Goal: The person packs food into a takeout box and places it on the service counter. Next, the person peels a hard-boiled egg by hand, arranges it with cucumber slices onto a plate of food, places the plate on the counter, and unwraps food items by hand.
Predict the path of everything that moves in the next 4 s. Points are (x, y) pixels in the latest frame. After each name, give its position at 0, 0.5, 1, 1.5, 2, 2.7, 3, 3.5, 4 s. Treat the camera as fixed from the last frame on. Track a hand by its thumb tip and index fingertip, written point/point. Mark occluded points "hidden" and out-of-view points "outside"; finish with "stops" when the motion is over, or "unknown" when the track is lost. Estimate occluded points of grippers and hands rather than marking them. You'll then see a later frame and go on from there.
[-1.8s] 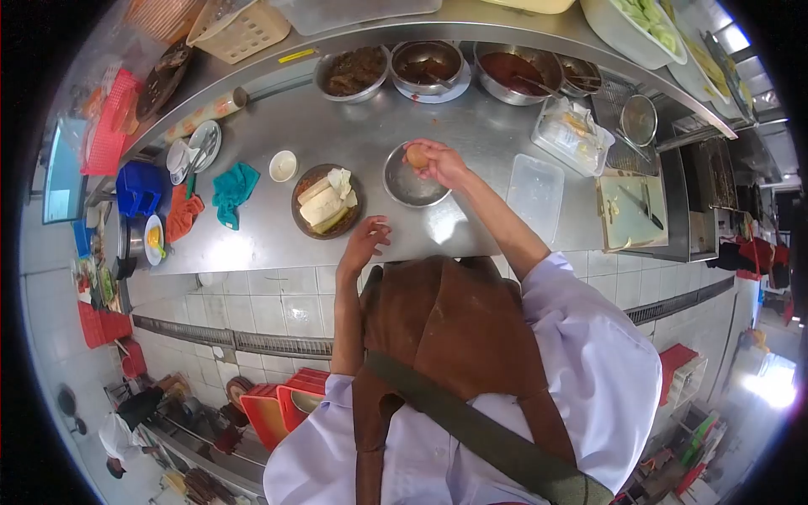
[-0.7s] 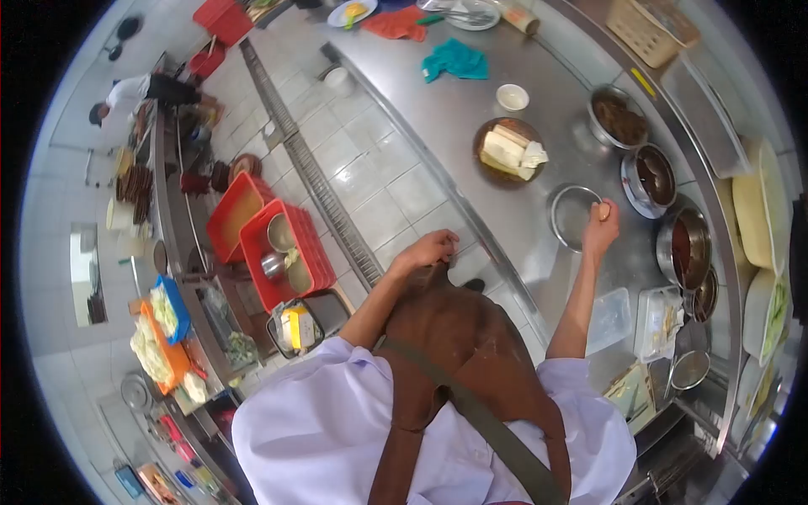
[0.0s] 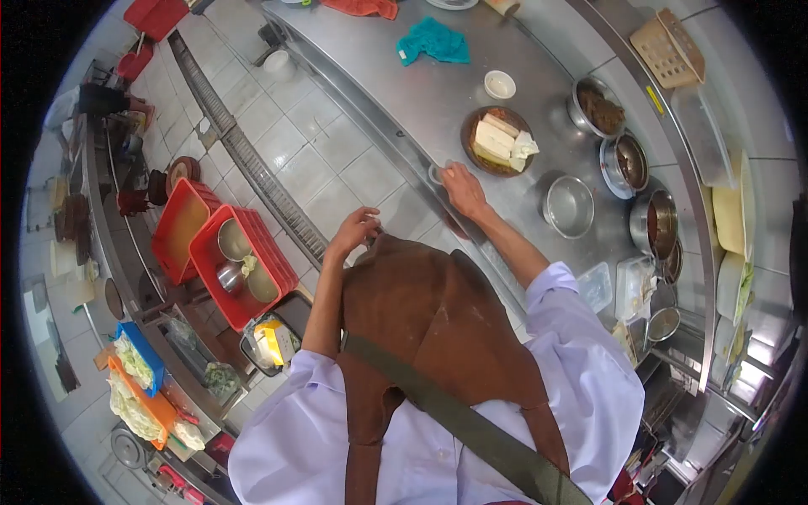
brown hard-boiled egg: (441, 174) (437, 167) (443, 160) (448, 163) (449, 160) (454, 163) (451, 164) (399, 155) (371, 154)
left hand: (376, 222)/(378, 213) (360, 205)/(364, 197) (368, 194)/(373, 186) (374, 185)/(379, 179) (372, 189)/(378, 182) (375, 191)/(381, 184) (374, 194)/(379, 185) (406, 170)/(408, 143) (379, 168)/(378, 139)
right hand: (451, 184)/(444, 173) (444, 176)/(439, 166) (446, 171)/(445, 157) (445, 172)/(453, 157) (446, 169)/(455, 154) (453, 167)/(459, 160) (450, 167)/(458, 160) (410, 152)/(411, 147) (384, 154)/(386, 147)

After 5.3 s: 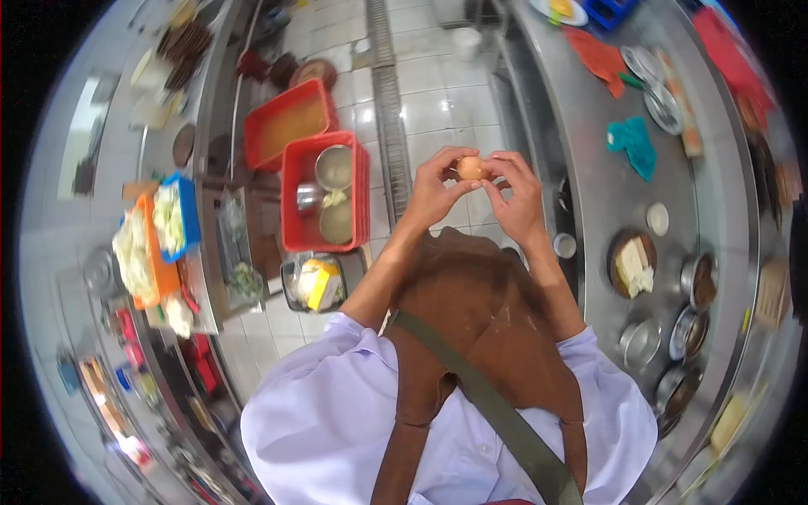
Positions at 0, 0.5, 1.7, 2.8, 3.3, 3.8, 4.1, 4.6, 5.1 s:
brown hard-boiled egg: (471, 168) (293, 193) (191, 343) (190, 353) (194, 353) (190, 356) (189, 356) (192, 354) (186, 360)
left hand: (479, 183)/(476, 155) (310, 194)/(291, 182) (200, 338)/(188, 340) (195, 347)/(187, 349) (199, 348)/(189, 350) (196, 351)/(186, 355) (197, 349)/(185, 355) (196, 351)/(186, 355) (189, 358)/(188, 354)
right hand: (487, 180)/(486, 164) (307, 184)/(300, 178) (196, 337)/(184, 336) (194, 348)/(186, 345) (198, 345)/(192, 341) (189, 349)/(186, 344) (187, 349)/(183, 346) (189, 341)/(186, 341) (190, 356)/(178, 354)

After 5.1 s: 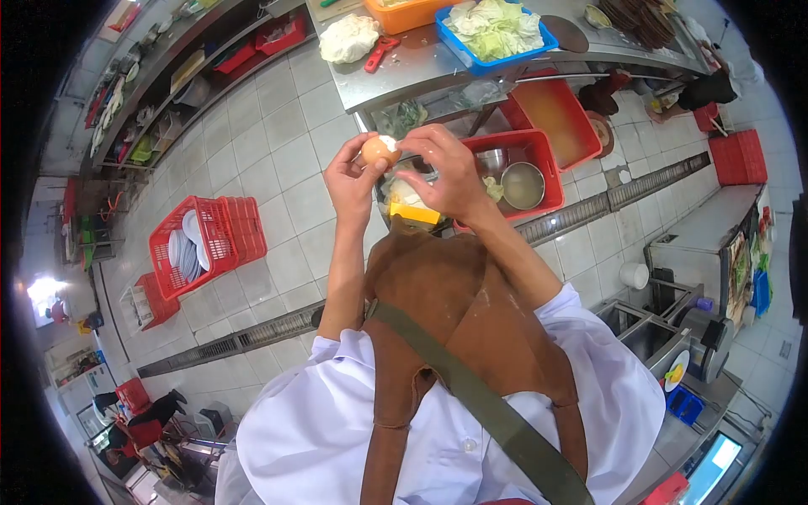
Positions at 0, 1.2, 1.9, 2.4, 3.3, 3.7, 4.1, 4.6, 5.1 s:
brown hard-boiled egg: (380, 150) (380, 146) (369, 142) (374, 143) (372, 137) (370, 141) (376, 142) (368, 137) (348, 142)
left hand: (384, 157)/(373, 135) (383, 148)/(372, 138) (366, 138)/(366, 133) (376, 145)/(363, 140) (374, 139)/(365, 120) (382, 152)/(360, 127) (392, 156)/(366, 126) (385, 149)/(358, 123) (358, 154)/(334, 128)
right hand: (404, 171)/(406, 149) (404, 165)/(401, 142) (412, 158)/(414, 151) (393, 165)/(389, 137) (400, 149)/(403, 138) (385, 158)/(389, 132) (387, 154)/(393, 142) (397, 156)/(404, 153) (409, 158)/(411, 155)

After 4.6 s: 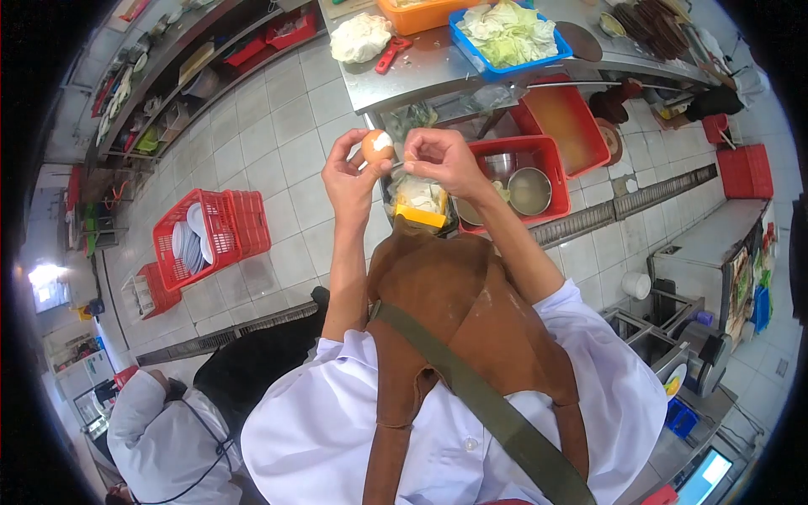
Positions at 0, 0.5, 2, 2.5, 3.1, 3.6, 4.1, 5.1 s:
brown hard-boiled egg: (377, 146) (357, 150) (386, 148) (385, 146) (384, 146) (384, 148) (382, 149) (367, 149)
left hand: (394, 160)/(367, 131) (366, 163)/(343, 135) (397, 161)/(373, 135) (389, 155)/(375, 133) (393, 155)/(372, 135) (398, 160)/(374, 138) (391, 158)/(374, 141) (376, 156)/(356, 144)
right hand: (406, 167)/(413, 164) (417, 166)/(419, 162) (397, 167)/(408, 148) (395, 164)/(407, 146) (391, 162)/(405, 145) (391, 161)/(407, 149) (390, 163)/(406, 151) (398, 164)/(406, 159)

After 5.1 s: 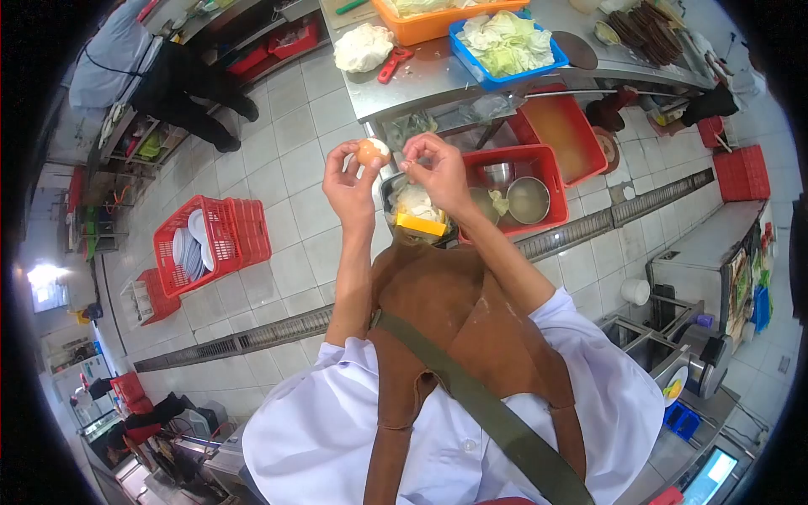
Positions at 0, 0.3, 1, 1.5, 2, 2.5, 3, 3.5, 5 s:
right hand: (402, 168)/(409, 163) (420, 172)/(412, 155) (390, 172)/(399, 153) (394, 170)/(407, 161) (382, 167)/(387, 144) (383, 165)/(395, 148) (383, 164)/(403, 151) (387, 162)/(391, 157) (392, 174)/(399, 162)

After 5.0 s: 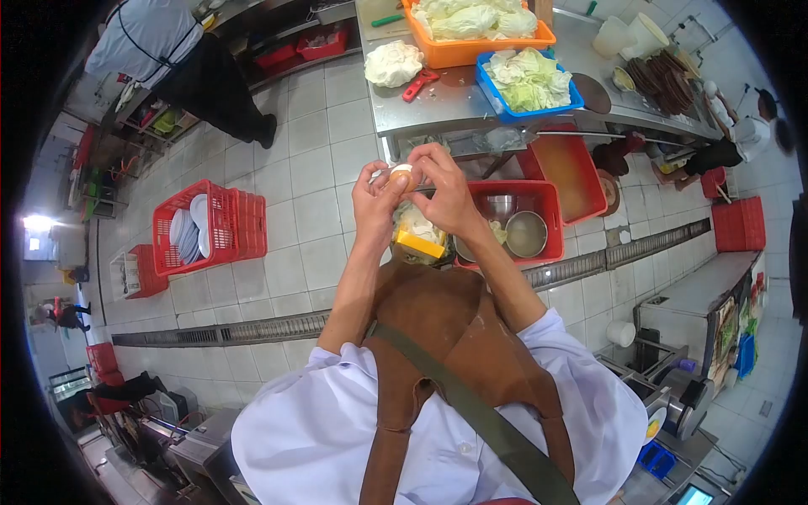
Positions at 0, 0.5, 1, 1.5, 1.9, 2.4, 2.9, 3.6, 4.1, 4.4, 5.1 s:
left hand: (401, 177)/(389, 163) (394, 174)/(380, 163) (400, 179)/(376, 166) (409, 179)/(382, 167) (404, 174)/(381, 165) (400, 169)/(396, 153) (394, 161)/(395, 156) (392, 159)/(401, 157) (396, 160)/(406, 160) (407, 168)/(403, 160) (405, 163)/(403, 158)

